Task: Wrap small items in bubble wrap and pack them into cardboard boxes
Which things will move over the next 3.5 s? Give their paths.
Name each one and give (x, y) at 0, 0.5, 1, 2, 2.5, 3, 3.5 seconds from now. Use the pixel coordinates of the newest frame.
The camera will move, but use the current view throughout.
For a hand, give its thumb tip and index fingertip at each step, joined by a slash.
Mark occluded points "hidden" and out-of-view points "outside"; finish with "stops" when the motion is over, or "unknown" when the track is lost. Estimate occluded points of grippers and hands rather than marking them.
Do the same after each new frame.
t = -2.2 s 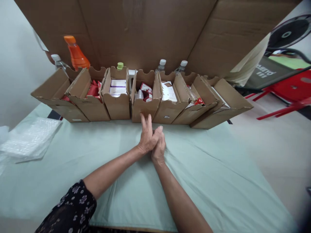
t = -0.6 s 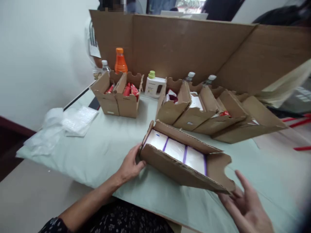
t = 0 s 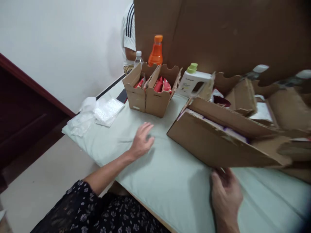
cardboard box of white and purple packs: (224, 137) (223, 137) (216, 138) stops
squarish bubble wrap sheet: (88, 106) (88, 109) (116, 140) (185, 187) (176, 177) (177, 179) (182, 192)
left hand: (152, 137)/(154, 126) (87, 106)/(85, 102) (107, 130)/(113, 126) (155, 158)/(159, 147) (154, 158)/(159, 153) (155, 167)/(164, 156) (156, 161)/(157, 163)
right hand: (213, 168)/(221, 161) (212, 169)/(218, 165) (213, 177)/(221, 169) (208, 201)/(208, 190) (192, 177)/(189, 178) (189, 174)/(187, 175) (204, 196)/(204, 204)

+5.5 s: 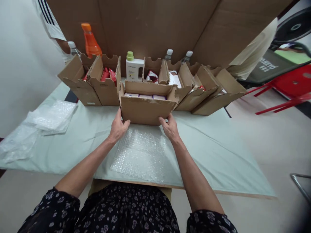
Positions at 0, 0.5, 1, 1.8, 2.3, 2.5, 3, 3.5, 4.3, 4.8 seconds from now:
squarish bubble wrap sheet: (139, 154) (139, 154) (144, 159) (138, 159) (143, 157) (144, 154) (147, 151) (145, 151) (142, 148) (142, 148)
left hand: (128, 120)/(125, 106) (136, 140)/(136, 125) (131, 152)/(128, 138) (124, 180)/(129, 160) (120, 164)/(122, 158) (121, 153)/(120, 154) (126, 145)/(124, 143) (123, 148)/(120, 150) (142, 172)/(141, 151) (141, 173)/(140, 153)
right hand: (159, 117)/(161, 111) (150, 137)/(150, 127) (163, 154)/(167, 142) (156, 184)/(153, 173) (166, 175)/(161, 173) (165, 169)/(166, 160) (163, 159)/(167, 151) (161, 152)/(162, 155) (136, 167)/(139, 149) (149, 172)/(154, 154)

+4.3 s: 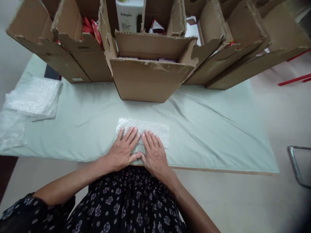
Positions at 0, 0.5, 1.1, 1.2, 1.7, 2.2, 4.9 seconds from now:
cardboard box of white and purple packs: (150, 70) (150, 70) (150, 70) (150, 70) (150, 70) (150, 70) (114, 62)
squarish bubble wrap sheet: (143, 132) (143, 131) (142, 133) (142, 132) (143, 139) (174, 61) (125, 17)
left hand: (143, 155)/(142, 133) (143, 154)/(141, 135) (116, 127)/(112, 125) (119, 128)/(116, 128) (120, 134)/(119, 121) (95, 62)/(103, 57) (86, 96)/(28, 41)
right hand: (137, 149)/(140, 132) (152, 153)/(157, 136) (166, 135)/(170, 133) (162, 133)/(166, 131) (163, 144)/(167, 130) (217, 81)/(221, 60) (155, 75)/(157, 50)

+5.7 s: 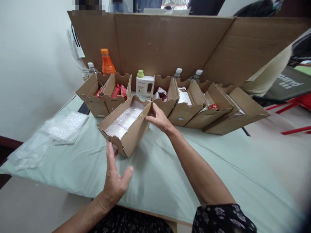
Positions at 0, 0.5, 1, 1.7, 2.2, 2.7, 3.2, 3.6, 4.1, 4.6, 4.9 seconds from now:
cardboard box of white and purple packs: (126, 126) (128, 122) (140, 104) (140, 92) stops
cardboard box of red snack bags: (117, 92) (117, 92) (117, 92) (117, 92) (112, 93) (138, 141) (148, 143) (160, 122) (164, 123) (156, 122) (156, 122)
long bubble wrap sheet: (65, 126) (65, 126) (65, 126) (65, 126) (65, 126) (65, 126) (65, 126) (65, 126) (65, 125) (54, 123) (90, 163)
left hand: (131, 164)/(111, 142) (129, 155)/(110, 138) (142, 136)/(128, 119) (132, 137)/(132, 129) (110, 130)/(109, 127) (101, 131)/(109, 130) unknown
right hand: (143, 116)/(144, 100) (145, 119)/(145, 110) (148, 125)/(148, 120) (144, 132)/(144, 125) (122, 102)/(119, 103) (179, 150)/(176, 143) (158, 169)/(162, 163) (168, 142)/(171, 139) (166, 147)/(171, 142) (168, 151)/(172, 144) (128, 178)/(133, 160)

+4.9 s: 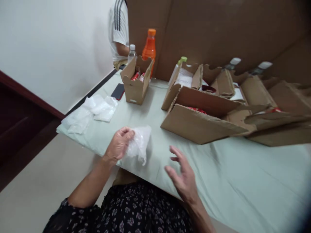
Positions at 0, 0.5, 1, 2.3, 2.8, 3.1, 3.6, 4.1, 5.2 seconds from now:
long bubble wrap sheet: (138, 142) (149, 155) (166, 157) (182, 160) (175, 167) (170, 163) (171, 164) (170, 165) (182, 165)
left hand: (135, 131)/(130, 134) (135, 134)/(132, 140) (136, 132)/(133, 132) (159, 129)/(157, 116) (151, 135)/(148, 123) (144, 138)/(143, 125) (155, 157)/(155, 142) (163, 163)/(163, 148) (143, 152)/(142, 152)
right hand: (168, 164)/(171, 149) (177, 154)/(174, 157) (208, 171)/(209, 164) (231, 174)/(232, 167) (214, 168)/(221, 160) (214, 170)/(225, 162) (182, 163)/(190, 153) (178, 169)/(181, 156) (247, 209)/(237, 193)

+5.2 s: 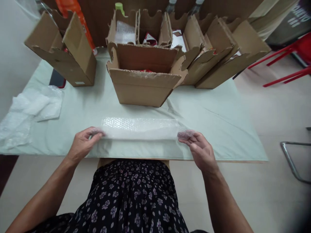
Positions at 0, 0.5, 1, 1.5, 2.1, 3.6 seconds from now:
long bubble wrap sheet: (140, 129) (140, 130) (137, 133) (119, 131) (108, 119) (110, 119)
left hand: (103, 133)/(104, 133) (103, 129)/(101, 129) (101, 130)/(97, 132) (93, 101)/(96, 97) (98, 138)/(106, 128) (105, 133)/(106, 129)
right hand: (189, 141)/(186, 133) (175, 132)/(176, 126) (168, 131)/(171, 131) (135, 150)/(139, 134) (118, 136)/(116, 135) (118, 132)/(115, 124)

